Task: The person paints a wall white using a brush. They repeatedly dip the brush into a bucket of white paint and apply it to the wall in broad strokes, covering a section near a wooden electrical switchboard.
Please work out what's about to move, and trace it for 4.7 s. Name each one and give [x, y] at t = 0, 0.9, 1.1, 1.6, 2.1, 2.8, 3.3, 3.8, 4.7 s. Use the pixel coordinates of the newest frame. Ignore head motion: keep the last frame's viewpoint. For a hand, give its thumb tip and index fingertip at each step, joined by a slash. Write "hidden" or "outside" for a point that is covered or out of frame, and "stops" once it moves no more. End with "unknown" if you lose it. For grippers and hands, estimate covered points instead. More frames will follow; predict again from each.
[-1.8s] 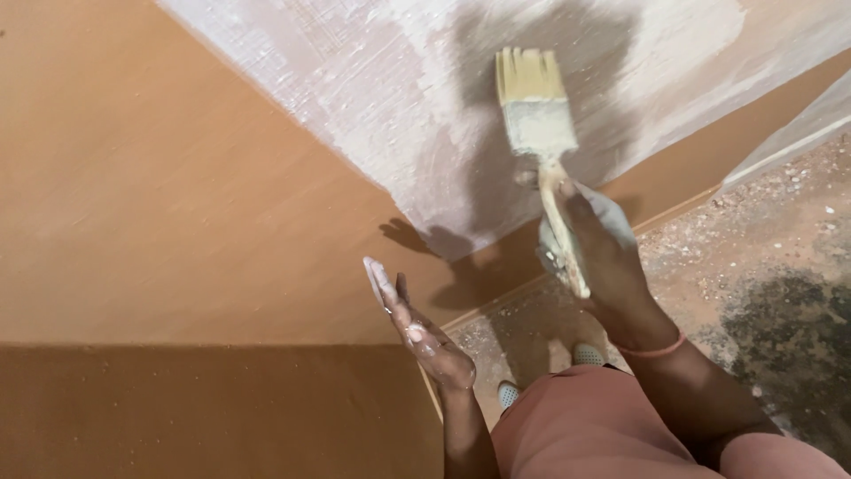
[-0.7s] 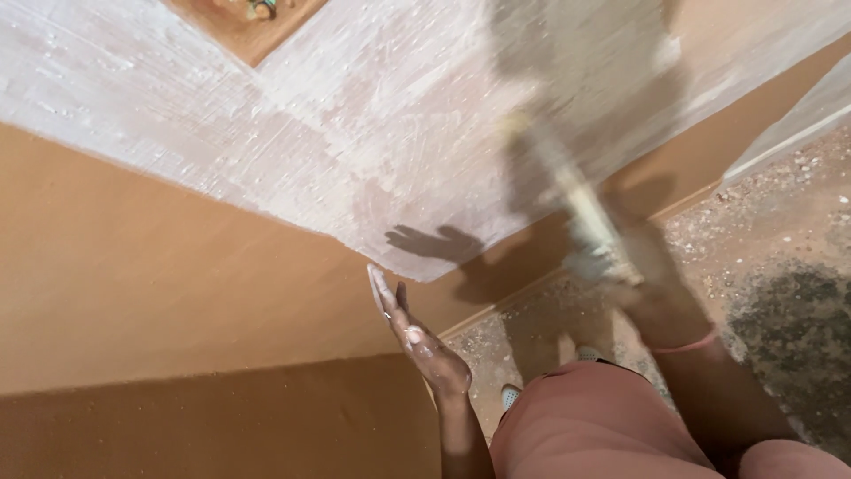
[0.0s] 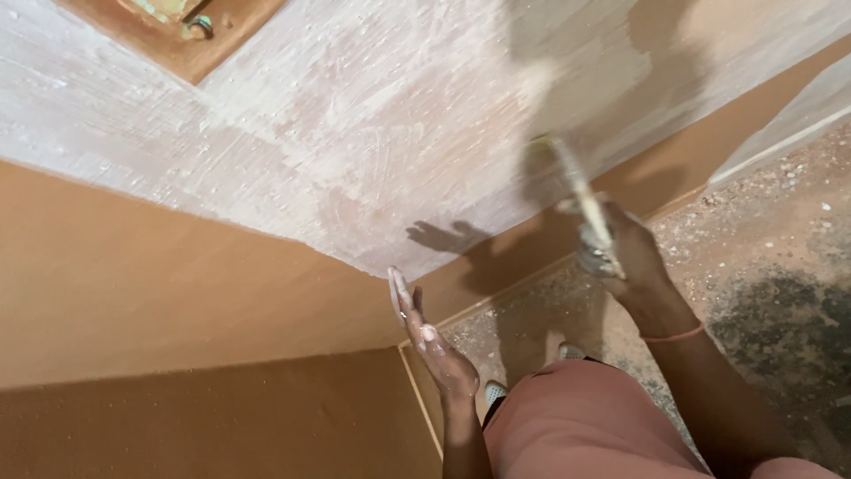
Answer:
wide paintbrush with pale bristles: [585, 200] [575, 212] [520, 264] [539, 253] [580, 207] [475, 274] [445, 212] [530, 80] [742, 344]
left hand: [420, 329]/[396, 276] [439, 323]/[417, 273] [442, 324]/[424, 271] [451, 321]/[438, 273] [451, 325]/[445, 276] [411, 350]/[409, 300] [401, 370]/[408, 309] [412, 382]/[415, 319] [541, 382]/[548, 327]
right hand: [597, 206]/[564, 212] [574, 237]/[560, 247] [535, 274]/[534, 280] [548, 267]/[551, 269] [575, 241]/[574, 246] [522, 267]/[506, 290] [476, 222]/[454, 248] [539, 110]/[530, 100] [716, 390]/[705, 368]

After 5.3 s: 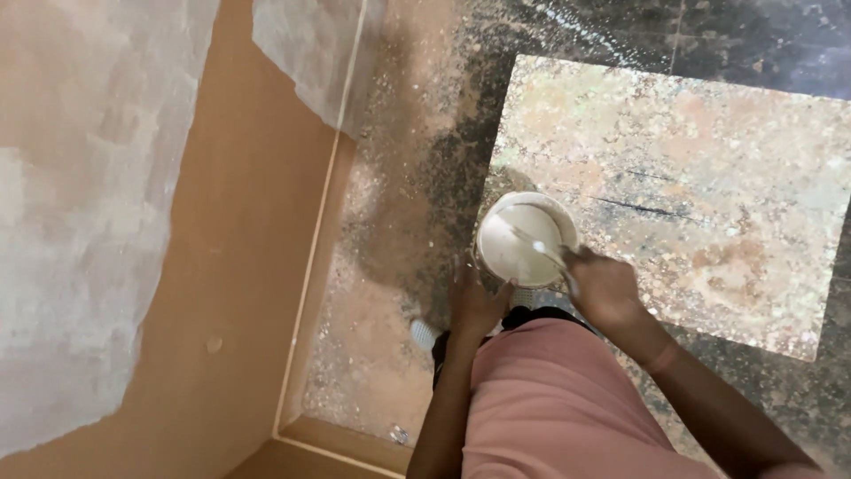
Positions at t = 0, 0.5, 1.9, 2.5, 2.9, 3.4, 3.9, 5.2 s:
wide paintbrush with pale bristles: [545, 251] [544, 233] [624, 274] [607, 267] [624, 270] [642, 280] [627, 269] [534, 237]
left hand: [512, 282]/[466, 251] [526, 280]/[474, 240] [529, 279]/[493, 224] [532, 280]/[494, 223] [530, 278]/[491, 222] [530, 280]/[491, 225] [529, 282]/[487, 227] [433, 294]/[359, 292]
right hand: [566, 272]/[565, 254] [550, 258]/[552, 253] [690, 303]/[653, 290] [646, 284]/[633, 272] [656, 284]/[654, 286] [675, 291]/[675, 297] [668, 289]/[656, 295] [570, 267]/[557, 254]

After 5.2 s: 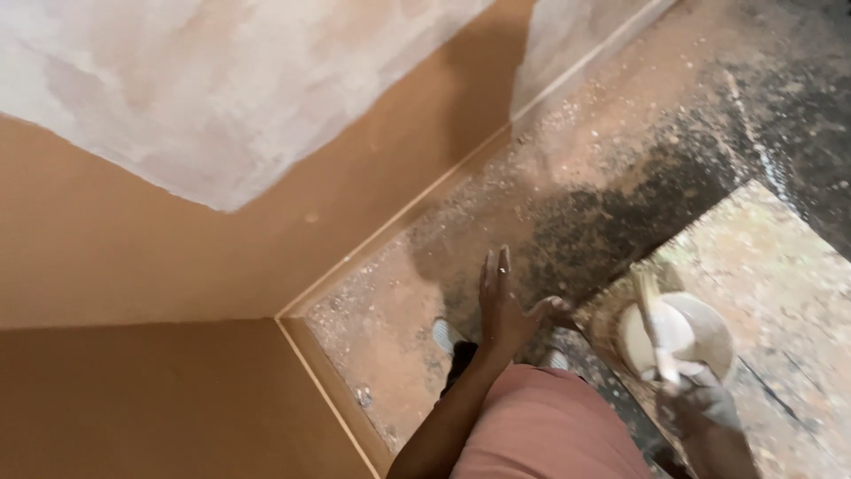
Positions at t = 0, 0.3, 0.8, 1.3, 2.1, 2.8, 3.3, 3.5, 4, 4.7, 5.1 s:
wide paintbrush with pale bristles: [661, 339] [553, 275] [435, 264] [379, 170] [338, 126] [319, 167] [401, 113] [332, 162] [400, 127] [442, 140] [378, 197]
left hand: [554, 301]/[503, 247] [462, 266]/[409, 232] [355, 262]/[315, 246] [324, 213]/[287, 198] [304, 187]/[266, 176] [288, 195]/[256, 184] [288, 200]/[257, 187] [285, 199]/[258, 185] [279, 202]/[258, 189] [285, 203]/[263, 190] [290, 199]/[268, 185]
right hand: [671, 387]/[665, 369] [566, 310]/[550, 302] [439, 289]/[431, 280] [380, 188]/[373, 191] [340, 135]/[339, 144] [332, 166]/[327, 174] [405, 128]/[410, 132] [350, 165]/[348, 173] [400, 144]/[404, 147] [443, 150]/[444, 154] [396, 199]/[399, 201]

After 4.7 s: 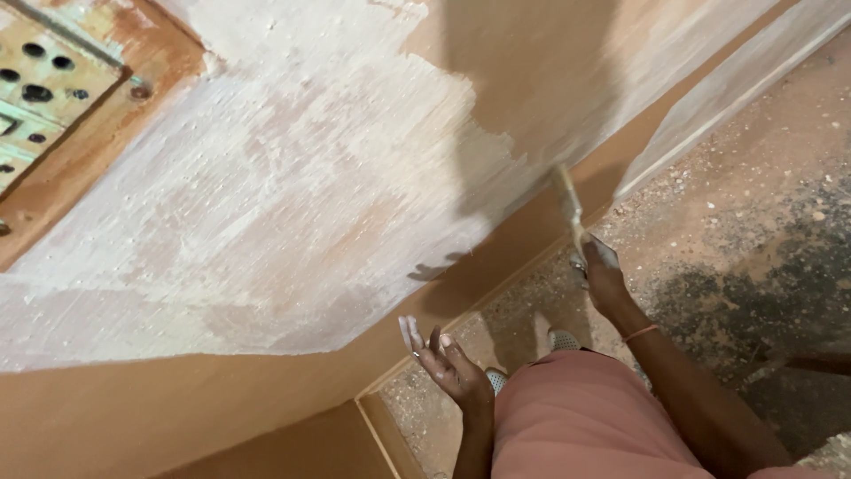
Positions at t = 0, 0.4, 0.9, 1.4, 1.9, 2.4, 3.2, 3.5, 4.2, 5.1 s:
wide paintbrush with pale bristles: [576, 224] [496, 285] [544, 232] [582, 194] [504, 249] [496, 250] [552, 187] [463, 270] [470, 254] [568, 185]
right hand: [583, 239]/[573, 236] [523, 290]/[518, 286] [556, 251]/[551, 253] [591, 215]/[577, 218] [536, 252]/[520, 265] [534, 262]/[514, 267] [568, 226]/[537, 224] [502, 271]/[481, 275] [522, 265]/[493, 271] [570, 217]/[546, 214]

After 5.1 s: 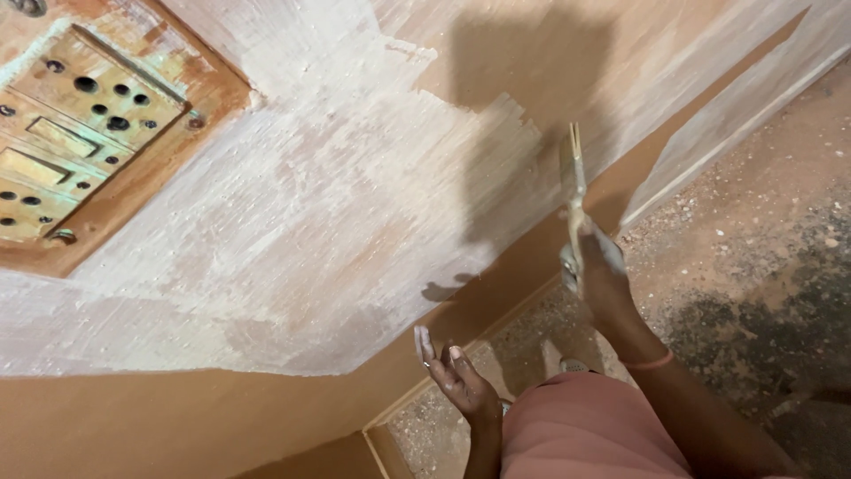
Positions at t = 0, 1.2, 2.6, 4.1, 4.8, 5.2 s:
wide paintbrush with pale bristles: [577, 200] [559, 172] [517, 133] [533, 137] [407, 213] [421, 205]
left hand: [455, 348]/[421, 328] [455, 349]/[423, 331] [303, 341]/[258, 301] [288, 375]/[255, 334] [286, 385]/[249, 353] [296, 373]/[254, 342]
right hand: [579, 230]/[555, 228] [553, 218]/[539, 209] [546, 168]/[504, 171] [538, 166]/[506, 163] [469, 231]/[435, 224] [456, 237]/[434, 242]

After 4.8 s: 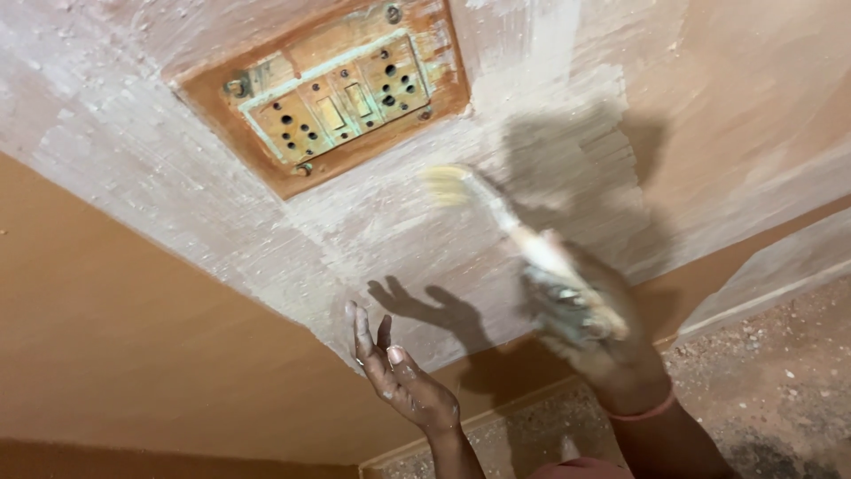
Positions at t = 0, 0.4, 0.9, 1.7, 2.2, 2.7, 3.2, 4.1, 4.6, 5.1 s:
wide paintbrush with pale bristles: [521, 234] [533, 232] [491, 270] [457, 268] [445, 337] [550, 205] [565, 298] [584, 305] [591, 193] [555, 310]
left hand: [389, 344]/[361, 310] [396, 337]/[367, 303] [368, 347]/[349, 300] [329, 369]/[310, 323] [329, 382]/[306, 333] [409, 340]/[389, 301] [449, 348]/[425, 309] [484, 326]/[464, 290] [467, 328]/[453, 291] [463, 323]/[450, 290]
right hand: [575, 262]/[541, 250] [559, 266]/[532, 267] [537, 302]/[505, 297] [503, 292]/[480, 301] [462, 338]/[447, 353] [569, 252]/[544, 250] [574, 309]/[556, 318] [593, 313]/[575, 323] [615, 238]/[577, 231] [566, 330]/[552, 338]

